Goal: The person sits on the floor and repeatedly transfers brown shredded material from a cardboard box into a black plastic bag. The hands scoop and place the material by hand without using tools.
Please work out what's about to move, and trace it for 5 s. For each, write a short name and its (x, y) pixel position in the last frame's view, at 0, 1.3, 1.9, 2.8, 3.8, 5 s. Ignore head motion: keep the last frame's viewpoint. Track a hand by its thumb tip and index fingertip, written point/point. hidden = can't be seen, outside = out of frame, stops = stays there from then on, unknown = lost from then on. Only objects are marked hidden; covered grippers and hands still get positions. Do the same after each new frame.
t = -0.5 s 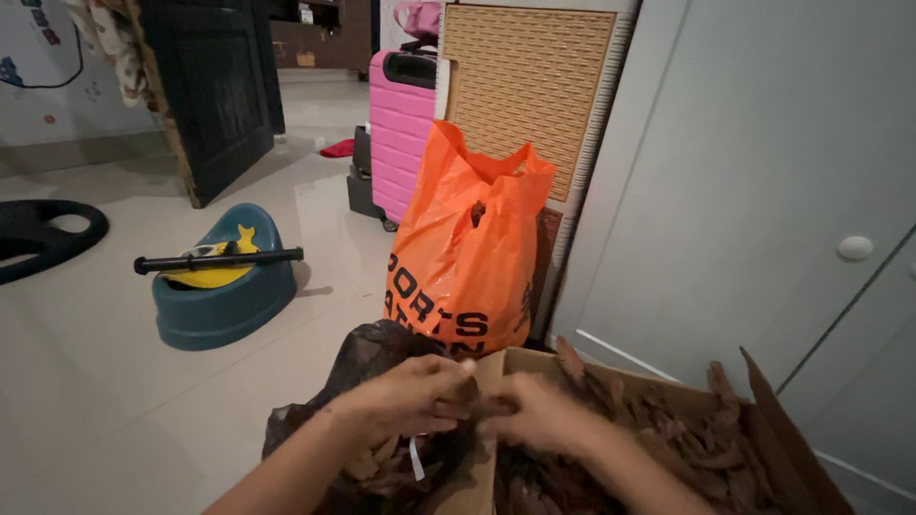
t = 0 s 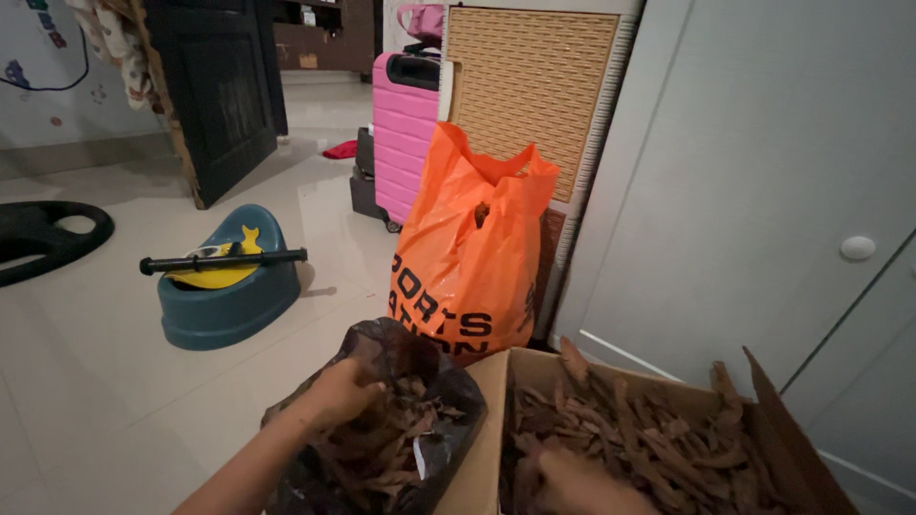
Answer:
black plastic bag: (379, 418) (376, 426) (324, 438) (389, 421) stops
left hand: (381, 387)/(376, 376) (431, 357)/(434, 346) (437, 350)/(435, 361) (423, 364)/(436, 353) (430, 365)/(443, 357) (442, 388)/(436, 390)
right hand: (542, 488)/(539, 481) (480, 363)/(469, 363) (575, 380)/(586, 354) (551, 357)/(564, 339) (582, 409)/(571, 390) (604, 442)/(605, 420)

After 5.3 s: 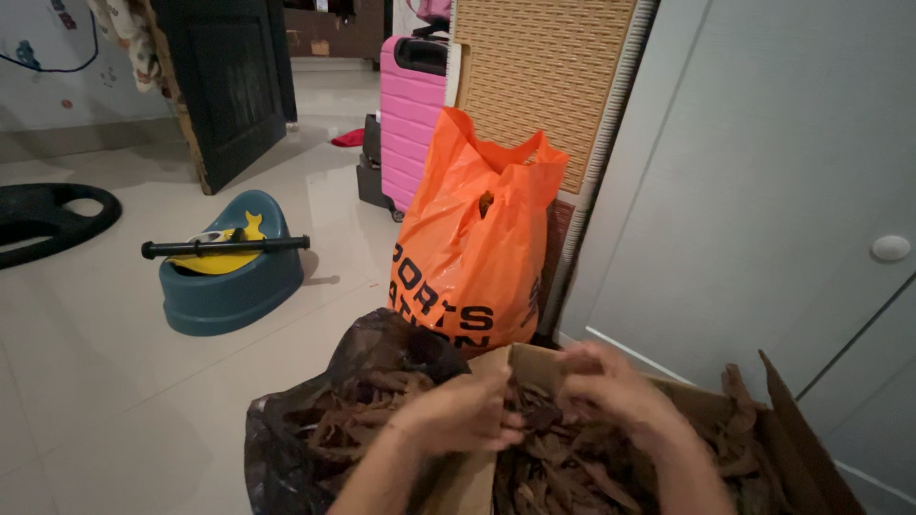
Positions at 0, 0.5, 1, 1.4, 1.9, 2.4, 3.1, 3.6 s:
black plastic bag: (358, 408) (358, 408) (358, 408) (358, 408) (358, 408) (358, 408) (358, 408) (376, 424)
thin brown bark strip: hidden hidden hidden (478, 351) (410, 387) hidden hidden hidden
brown bark piece: hidden hidden hidden hidden hidden hidden (454, 372) (425, 404)
brown bark piece: (535, 389) (414, 382) hidden hidden hidden hidden hidden hidden
left hand: (508, 377)/(514, 402) (412, 413)/(399, 400) (428, 348)/(430, 304) (432, 338)/(451, 371) (414, 378)/(390, 377) (422, 336)/(405, 332) (440, 376)/(435, 388) (426, 383)/(409, 382)
right hand: (558, 384)/(558, 366) (579, 403)/(579, 392) (581, 429)/(581, 422) (502, 335)/(501, 337) (532, 406)/(539, 393) (526, 438)/(537, 432) (481, 392)/(485, 384) (481, 369)/(481, 348)

